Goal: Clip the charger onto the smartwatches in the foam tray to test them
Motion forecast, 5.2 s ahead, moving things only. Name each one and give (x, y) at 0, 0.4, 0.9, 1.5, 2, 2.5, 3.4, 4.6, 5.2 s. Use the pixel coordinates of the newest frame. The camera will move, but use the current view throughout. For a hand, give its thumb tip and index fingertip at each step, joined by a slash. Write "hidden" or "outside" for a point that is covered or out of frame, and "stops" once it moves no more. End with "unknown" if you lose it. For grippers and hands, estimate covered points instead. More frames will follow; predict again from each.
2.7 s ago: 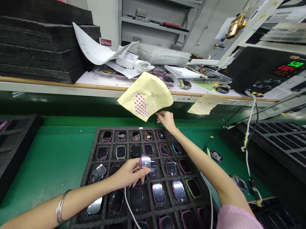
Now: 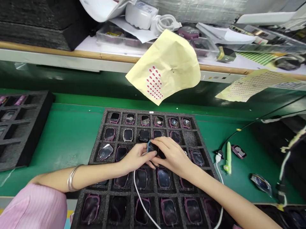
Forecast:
black charger clip with white cable: (149, 149) (150, 154) (151, 155) (151, 155) (153, 151) (146, 152) (141, 151) (141, 154) (142, 155)
blue smartwatch: (152, 147) (153, 153) (154, 152) (154, 153) (190, 136) stops
purple smartwatch: (175, 136) (175, 136) (175, 136) (175, 136) (175, 136) (175, 138) (149, 150) (144, 152) (145, 153)
left hand: (160, 153)/(158, 153) (160, 155)/(156, 154) (159, 155)/(155, 156) (158, 157)/(156, 156) (160, 162)/(159, 154) (151, 163)/(149, 158) (151, 158)/(150, 152) (149, 155)/(148, 153) (148, 158)/(148, 155)
right hand: (152, 155)/(150, 143) (152, 160)/(151, 145) (153, 160)/(152, 145) (153, 159)/(152, 146) (187, 141)/(187, 131) (176, 142)/(175, 133) (149, 157)/(145, 143) (143, 158)/(142, 146) (143, 160)/(143, 147)

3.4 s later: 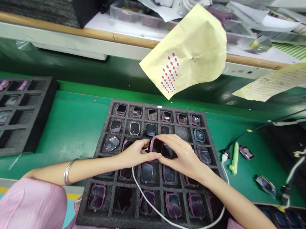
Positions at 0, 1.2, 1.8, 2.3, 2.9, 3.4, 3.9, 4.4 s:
right hand: (158, 153)/(154, 138) (152, 154)/(151, 141) (151, 155)/(152, 142) (151, 156)/(152, 143) (151, 157)/(152, 144) (152, 155)/(152, 141) (155, 154)/(154, 139) (154, 153)/(153, 138)

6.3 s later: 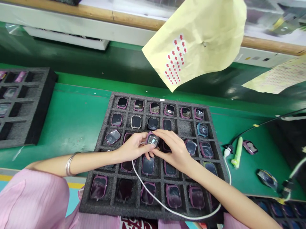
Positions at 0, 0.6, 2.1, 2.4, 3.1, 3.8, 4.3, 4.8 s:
black charger clip with white cable: (150, 142) (152, 145) (147, 142) (147, 139) (143, 145) stops
purple smartwatch: (153, 140) (154, 143) hidden hidden (183, 127) stops
purple smartwatch: (167, 125) (167, 125) (169, 126) (164, 131) (145, 142) (146, 144) stops
left hand: (160, 144)/(156, 143) (157, 148)/(157, 144) (154, 152)/(153, 144) (153, 153)/(151, 145) (151, 146)/(150, 144) (153, 148)/(151, 145) (150, 148)/(149, 143) (150, 149)/(150, 145)
right hand: (151, 148)/(152, 133) (152, 150)/(153, 136) (168, 130)/(167, 121) (160, 138)/(161, 125) (175, 127)/(175, 122) (166, 143)/(166, 129) (144, 151)/(143, 136) (144, 152)/(144, 137)

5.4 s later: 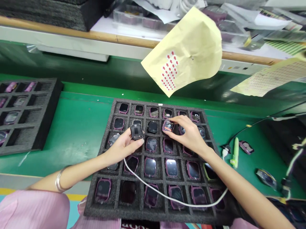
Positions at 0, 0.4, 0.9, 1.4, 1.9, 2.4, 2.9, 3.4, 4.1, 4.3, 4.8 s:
black charger clip with white cable: (137, 132) (139, 136) (135, 137) (133, 139) (135, 138) (135, 135) (134, 131) (135, 134) (135, 133) (135, 136) (134, 142)
black smartwatch: (152, 127) (152, 127) (140, 137) (136, 137) (140, 137) (142, 137) (143, 134) (142, 140) (145, 143) (139, 136) (137, 141)
left hand: (146, 142)/(144, 136) (144, 147)/(144, 141) (143, 145)/(145, 136) (142, 141)/(140, 142) (144, 146)/(144, 140) (141, 138)/(141, 142) (139, 134)/(138, 139) (139, 135)/(144, 136) (139, 134)/(144, 137) (142, 141)/(146, 134) (142, 144)/(142, 142)
right hand: (165, 133)/(166, 124) (152, 132)/(151, 123) (142, 142)/(138, 130) (138, 144)/(133, 131) (141, 143)/(136, 130) (139, 139)/(140, 128) (139, 136)/(144, 131) (141, 133)/(142, 132) (143, 150)/(140, 136) (141, 142)/(138, 129) (138, 149)/(135, 136)

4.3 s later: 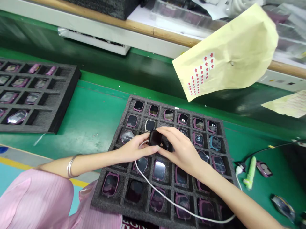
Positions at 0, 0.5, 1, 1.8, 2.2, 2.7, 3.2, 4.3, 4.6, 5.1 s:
black charger clip with white cable: (151, 138) (149, 144) (149, 145) (152, 141) (150, 144) (150, 145) (152, 146) (151, 147) (150, 147) (151, 153)
black smartwatch: (156, 139) (152, 144) (153, 144) (154, 143) (153, 143) (153, 145) (156, 145) (154, 148) (153, 147) (155, 152)
left hand: (159, 145)/(163, 138) (158, 148)/(156, 145) (157, 149)/(155, 147) (155, 141)/(154, 149) (158, 145)/(156, 149) (158, 149)/(154, 148) (159, 153)/(153, 154) (159, 154)/(158, 151) (158, 152)/(157, 150) (159, 159)/(156, 161)
right hand: (157, 145)/(155, 132) (152, 152)/(150, 138) (154, 152)/(152, 138) (157, 141)/(153, 133) (154, 151)/(152, 134) (152, 154)/(152, 137) (155, 152)/(155, 135) (152, 155)/(153, 139) (152, 155)/(153, 138) (160, 157)/(155, 145)

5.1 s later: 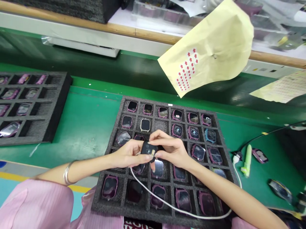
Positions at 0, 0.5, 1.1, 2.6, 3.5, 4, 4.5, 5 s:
black charger clip with white cable: (146, 151) (145, 145) (143, 143) (148, 141) hidden hidden (145, 140) (148, 141)
black smartwatch: (149, 150) (148, 145) (148, 144) (169, 174) outside outside hidden hidden
left hand: (153, 157)/(152, 159) (152, 150)/(149, 149) (153, 150)/(152, 150) (156, 151)/(154, 135) outside outside outside (154, 153)/(141, 144)
right hand: (155, 154)/(149, 143) (148, 153)/(146, 136) (149, 156)/(146, 135) (160, 175)/(162, 162) unknown

